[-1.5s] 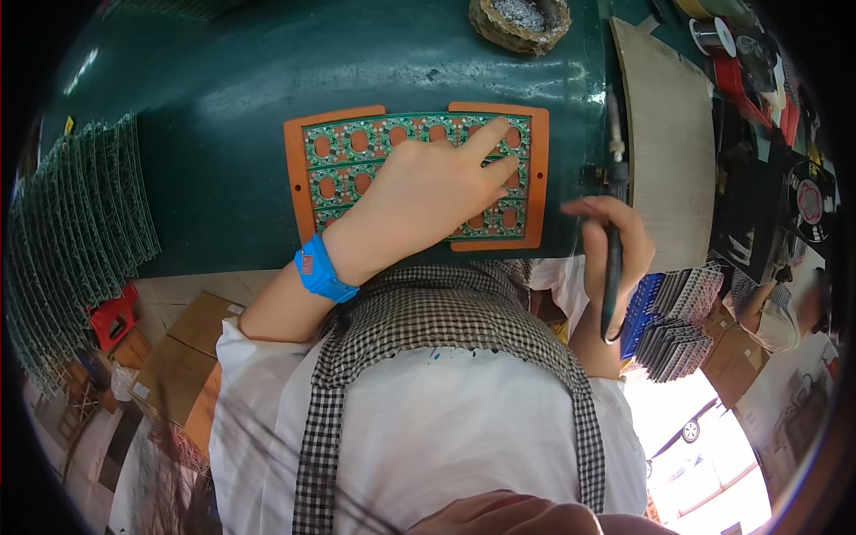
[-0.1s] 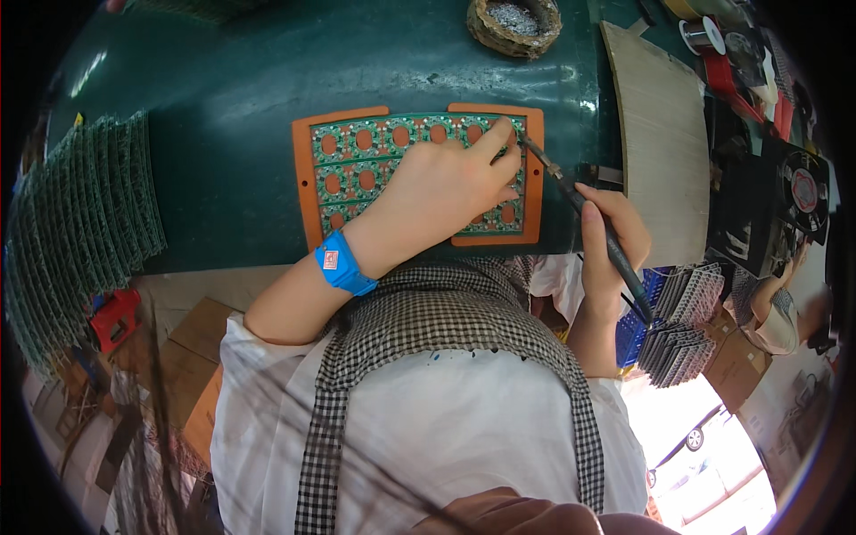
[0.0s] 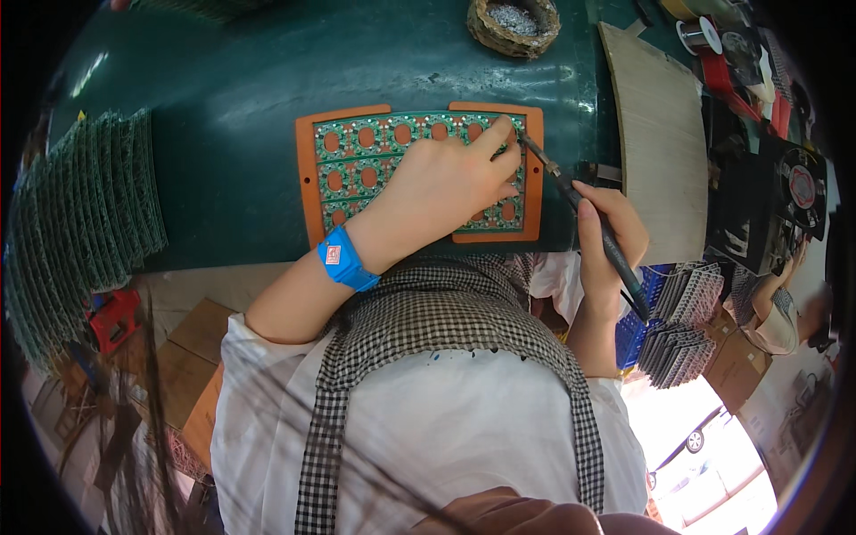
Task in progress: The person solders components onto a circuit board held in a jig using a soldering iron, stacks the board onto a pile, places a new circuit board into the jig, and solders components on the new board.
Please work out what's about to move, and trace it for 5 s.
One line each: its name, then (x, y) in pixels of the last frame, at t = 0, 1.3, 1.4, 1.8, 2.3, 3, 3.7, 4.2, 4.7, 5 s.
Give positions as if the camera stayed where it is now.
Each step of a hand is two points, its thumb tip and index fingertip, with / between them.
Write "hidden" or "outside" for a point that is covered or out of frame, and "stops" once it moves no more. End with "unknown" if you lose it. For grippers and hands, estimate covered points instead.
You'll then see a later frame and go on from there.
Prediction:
black-handled soldering iron: (588, 213) (617, 241) (611, 249) (587, 255) (574, 242) (576, 273) (567, 289) (549, 282) (569, 275) (561, 276)
thin solder wire: hidden hidden hidden (508, 152) hidden hidden (490, 216) (489, 215) (482, 210) (476, 207)
left hand: (502, 192)/(507, 151) (496, 182)/(503, 168) (499, 185)/(507, 170) (488, 186)/(487, 182) (493, 186)/(493, 180) (490, 211)/(492, 202) (474, 222)/(483, 211) (476, 227)/(481, 218) (492, 218)/(500, 207) (483, 216)/(493, 203)
right hand: (582, 205)/(581, 188) (619, 249)/(618, 230) (614, 260)/(614, 241) (602, 260)/(600, 244) (577, 243)/(579, 228) (581, 278)/(583, 261) (572, 293)/(575, 277) (551, 285)/(552, 269) (574, 278)/(575, 262) (568, 285)/(569, 269)

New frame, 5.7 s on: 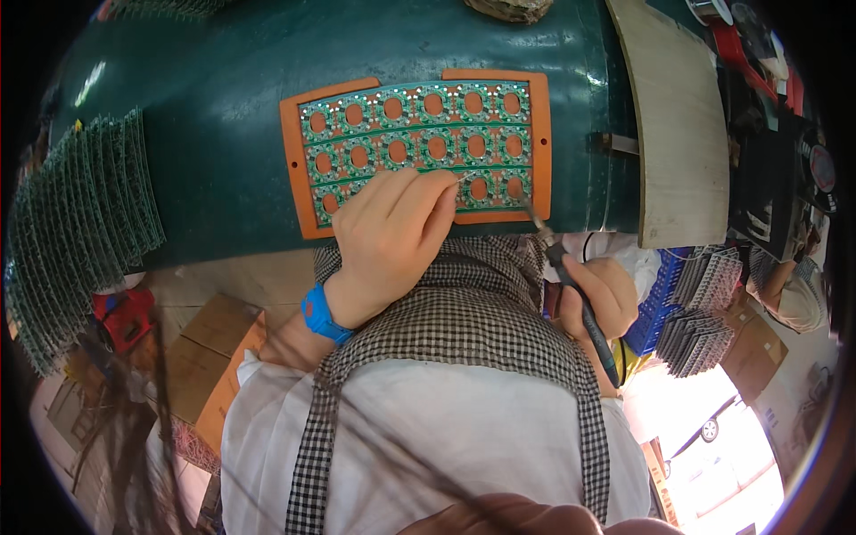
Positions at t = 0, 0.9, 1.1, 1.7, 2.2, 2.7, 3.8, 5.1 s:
black-handled soldering iron: (564, 267) (573, 232) (579, 227) (580, 187) (591, 185) (576, 174) (555, 230) (548, 251)
thin solder wire: (467, 178) (497, 159) hidden hidden hidden hidden hidden (463, 171)
left hand: (446, 190)/(449, 180) (474, 176)/(480, 163) (472, 175)/(483, 155) (482, 136)/(485, 124) (476, 139)/(484, 120) (466, 126)/(467, 113) (469, 167)/(468, 157) (446, 189)/(451, 179)
right hand: (566, 281)/(570, 263) (584, 230)/(579, 216) (587, 232)/(584, 215) (589, 189)/(586, 173) (601, 183)/(598, 168) (583, 172)/(583, 154) (567, 241)/(560, 222) (565, 265)/(556, 246)

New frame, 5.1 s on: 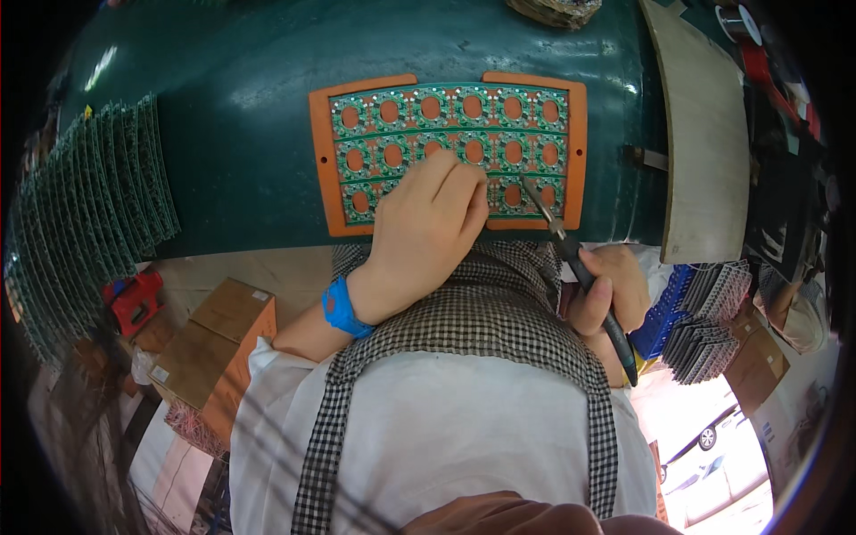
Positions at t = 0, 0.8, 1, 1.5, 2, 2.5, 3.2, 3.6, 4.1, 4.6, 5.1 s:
black-handled soldering iron: (575, 261) (577, 239) (575, 236) (572, 195) (555, 184) (573, 199) (547, 231) (542, 275) (543, 266) (529, 278) (544, 248)
thin solder wire: (496, 175) (485, 148) hidden hidden hidden (474, 119) hidden hidden (472, 184) (460, 203) (457, 171)
left hand: (479, 192)/(484, 183) (480, 174)/(484, 163) (479, 180)/(485, 165) (481, 138)/(486, 118) (471, 122)/(464, 116) (463, 141)/(463, 128) (472, 164)/(474, 152) (475, 202)/(467, 196) (459, 208)/(461, 198) (448, 211)/(446, 203) (440, 184)/(438, 174)
right hand: (591, 276)/(583, 256) (592, 244)/(584, 229) (590, 242)/(581, 229) (586, 198)/(581, 185) (569, 189)/(566, 175) (590, 203)/(584, 188) (560, 242)/(555, 224) (556, 281)/(551, 266) (557, 273)/(554, 256) (545, 285)/(541, 268) (557, 252)/(552, 238)

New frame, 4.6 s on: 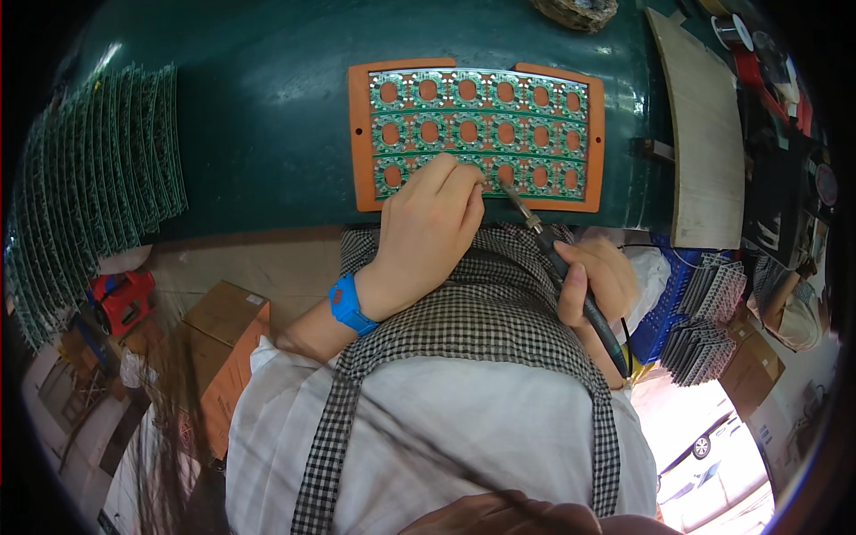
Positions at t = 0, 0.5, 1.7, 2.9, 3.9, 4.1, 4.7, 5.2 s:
black-handled soldering iron: (555, 257) (569, 226) (572, 171) (545, 247) (534, 250) (530, 215) (529, 212) (534, 175)
thin solder wire: (487, 185) (487, 152) (477, 96) (473, 167) (459, 170) (454, 139) (456, 141) (450, 106)
left hand: (474, 192)/(474, 184) (469, 164)/(468, 154) (465, 110)/(461, 100) (469, 185)/(461, 178) (444, 188)/(445, 177) (446, 152)/(442, 144) (446, 155)/(444, 143) (437, 123)/(436, 110)
right hand: (570, 263)/(566, 246) (582, 230)/(576, 217) (583, 174)/(578, 159) (560, 249)/(552, 235) (549, 256)/(546, 242) (544, 220)/(540, 205) (544, 218)/(537, 202) (551, 178)/(544, 165)

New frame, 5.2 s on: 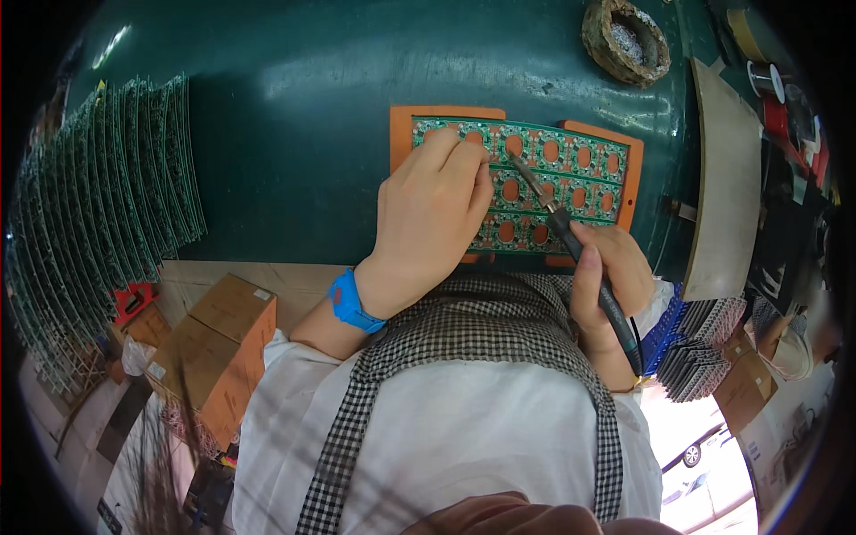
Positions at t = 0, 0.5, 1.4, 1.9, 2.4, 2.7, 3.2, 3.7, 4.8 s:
black-handled soldering iron: (570, 238) (617, 233) (558, 223) (551, 226) (544, 266) (542, 262) (536, 304) (535, 301) (520, 309)
thin solder wire: (494, 155) (488, 156) (478, 135) (483, 140) (478, 179) (480, 178) (475, 214) (479, 214) (461, 231)
left hand: (479, 171)/(480, 159) (470, 171)/(466, 162) (463, 149)/(464, 147) (475, 149)/(473, 146) (468, 192)/(468, 183) (469, 185)/(466, 184) (463, 225)/(463, 215) (470, 224)/(467, 220) (446, 238)/(443, 230)
right hand: (585, 242)/(581, 230) (627, 238)/(622, 220) (573, 230)/(571, 217) (562, 232)/(561, 218) (555, 270)/(552, 257) (553, 267)/(551, 255) (547, 308)/(546, 296) (546, 306)/(545, 293) (534, 312)/(533, 304)

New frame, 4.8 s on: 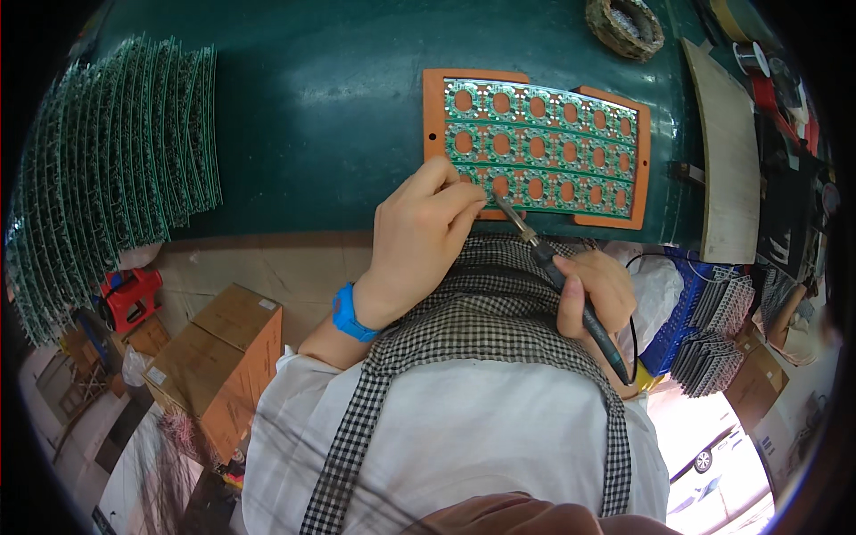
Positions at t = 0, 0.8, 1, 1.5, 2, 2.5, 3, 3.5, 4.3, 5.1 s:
black-handled soldering iron: (552, 270) (572, 215) (565, 187) (557, 183) (569, 188) (562, 187) (542, 221) (538, 260) stops
thin solder wire: (488, 197) (478, 137) (481, 112) (463, 98) (456, 122) (483, 113) (468, 147) (468, 182) (461, 173) (447, 183)
left hand: (473, 205)/(471, 196) (467, 152)/(463, 146) (470, 128)/(466, 120) (456, 110)/(451, 106) (464, 127)/(457, 119) (471, 132)/(465, 123) (455, 156)/(456, 149) (454, 192)/(456, 183) (447, 189)/(447, 184) (432, 191)/(429, 190)
right hand: (566, 273)/(565, 263) (579, 224)/(576, 210) (577, 194)/(572, 177) (570, 186)/(565, 171) (581, 192)/(579, 183) (576, 190)/(574, 179) (559, 222)/(553, 209) (552, 265)/(549, 252) (546, 258)/(543, 248) (549, 264)/(547, 250)

